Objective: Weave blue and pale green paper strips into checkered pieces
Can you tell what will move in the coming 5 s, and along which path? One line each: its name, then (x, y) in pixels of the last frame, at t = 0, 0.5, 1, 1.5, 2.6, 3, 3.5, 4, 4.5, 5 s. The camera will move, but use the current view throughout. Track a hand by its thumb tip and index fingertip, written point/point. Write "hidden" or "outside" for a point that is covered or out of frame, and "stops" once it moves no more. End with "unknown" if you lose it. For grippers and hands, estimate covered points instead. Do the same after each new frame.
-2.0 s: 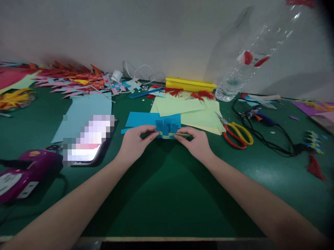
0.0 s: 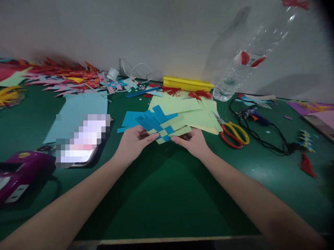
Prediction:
blue and pale green woven paper piece: (164, 129) (164, 128) (165, 131) (167, 132) (165, 131) (165, 131) (166, 131) (168, 124) (164, 130) (166, 133)
left hand: (159, 135)/(155, 134) (155, 130)/(153, 121) (155, 132)/(158, 129) (158, 137)/(161, 134) (155, 133)/(158, 129) (154, 131)/(158, 128) (154, 131)/(158, 127) (156, 133)/(161, 131) (156, 133)/(147, 142) (160, 141)/(157, 139)
right hand: (172, 140)/(171, 133) (178, 131)/(180, 134) (178, 132)/(178, 128) (177, 132)/(176, 129) (177, 133)/(177, 128) (176, 134)/(177, 128) (175, 134)/(173, 133) (177, 131)/(176, 129) (174, 137)/(175, 125) (173, 136)/(175, 136)

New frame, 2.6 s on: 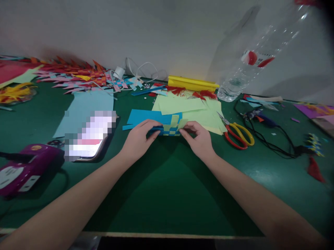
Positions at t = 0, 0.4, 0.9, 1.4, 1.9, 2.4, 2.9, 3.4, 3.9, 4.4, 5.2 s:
blue and pale green woven paper piece: (170, 129) (170, 129) (171, 130) (174, 122) (169, 128) (171, 131) (170, 132) (169, 127) (165, 129) (162, 131) (161, 131)
left hand: (160, 131)/(163, 127) (160, 129)/(163, 126) (160, 128)/(163, 125) (162, 130)/(166, 129) (161, 131)/(152, 140) (165, 139)/(161, 137) (165, 139)/(162, 140) (162, 132)/(155, 139) (167, 139)/(166, 134) (168, 138)/(163, 136) (167, 138)/(162, 137)
right hand: (182, 131)/(182, 127) (180, 132)/(182, 127) (179, 133)/(177, 131) (182, 130)/(181, 127) (179, 135)/(180, 124) (178, 134)/(179, 134) (177, 135)/(178, 133) (182, 129)/(180, 130) (176, 136)/(175, 133) (173, 140)/(178, 144) (174, 136)/(174, 141)

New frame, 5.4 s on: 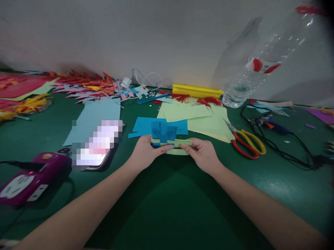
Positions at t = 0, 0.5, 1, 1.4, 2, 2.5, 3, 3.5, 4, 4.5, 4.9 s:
blue and pale green woven paper piece: (168, 140) (169, 140) (168, 139) (168, 140) (175, 135) (175, 136) (175, 135) (173, 139) (173, 138) stops
left hand: (173, 147)/(168, 147) (173, 147)/(168, 147) (173, 146)/(169, 144) (173, 147)/(170, 145) (166, 139)/(164, 139) (167, 140)/(164, 140) (168, 140)/(165, 137) (170, 144)/(168, 142) (168, 142)/(161, 146) (167, 143)/(158, 145) (165, 140)/(159, 146)
right hand: (182, 145)/(179, 148) (180, 148)/(179, 145) (181, 147)/(185, 152) (179, 148)/(178, 149) (186, 140)/(185, 142) (185, 140)/(186, 142) (186, 141)/(186, 143) (184, 143)/(183, 144) (185, 142)/(183, 142) stops

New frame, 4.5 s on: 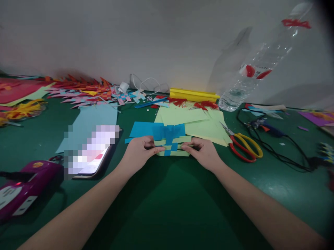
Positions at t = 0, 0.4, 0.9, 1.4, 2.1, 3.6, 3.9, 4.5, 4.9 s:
left hand: (165, 148)/(155, 151) (162, 146)/(157, 151) (161, 144)/(156, 149) (161, 144)/(154, 150) (164, 145)/(159, 149) (161, 140)/(161, 143) (162, 142)/(161, 144) (159, 146)/(159, 145) (159, 145)/(158, 146)
right hand: (182, 146)/(182, 150) (183, 145)/(183, 147) (182, 144)/(185, 149) (183, 145)/(187, 150) (183, 146)/(191, 150) (186, 141)/(195, 147) (185, 142)/(194, 148) (184, 146)/(188, 150) (185, 144)/(187, 148)

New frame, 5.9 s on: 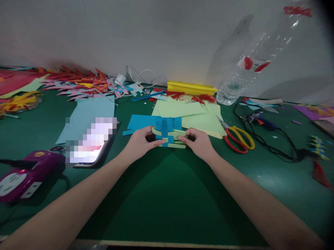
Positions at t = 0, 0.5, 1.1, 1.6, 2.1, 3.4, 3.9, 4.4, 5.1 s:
right hand: (179, 137)/(186, 142) (177, 141)/(184, 142) (176, 141)/(181, 142) (177, 140)/(184, 142) (179, 137)/(185, 140) (181, 136)/(182, 132) (181, 137)/(180, 135) (182, 135)/(181, 134) (176, 144)/(174, 142)

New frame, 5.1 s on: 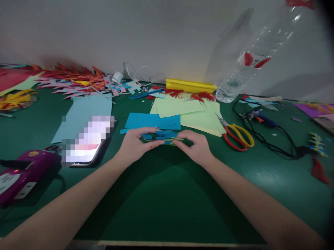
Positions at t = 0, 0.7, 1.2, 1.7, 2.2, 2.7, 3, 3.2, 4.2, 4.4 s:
blue and pale green woven paper piece: (165, 138) (163, 140) (161, 136) (161, 136) (160, 136) (165, 142) (164, 144) (164, 144) (158, 137) (157, 136)
left hand: (163, 141)/(161, 136) (161, 137)/(159, 134) (161, 135)/(155, 132) (160, 136)/(137, 141) (160, 134)/(136, 144) (167, 142)/(162, 145) (168, 146)/(164, 144) (167, 145)/(164, 144) (161, 136)/(156, 139) (160, 134)/(157, 135)
right hand: (175, 142)/(173, 140) (174, 143)/(170, 141) (175, 140)/(175, 141) (175, 139)/(175, 143) (173, 142)/(174, 141) (170, 146)/(172, 147) (170, 148)/(171, 148) (169, 149)/(170, 149) (171, 147)/(171, 147) (172, 144)/(174, 146)

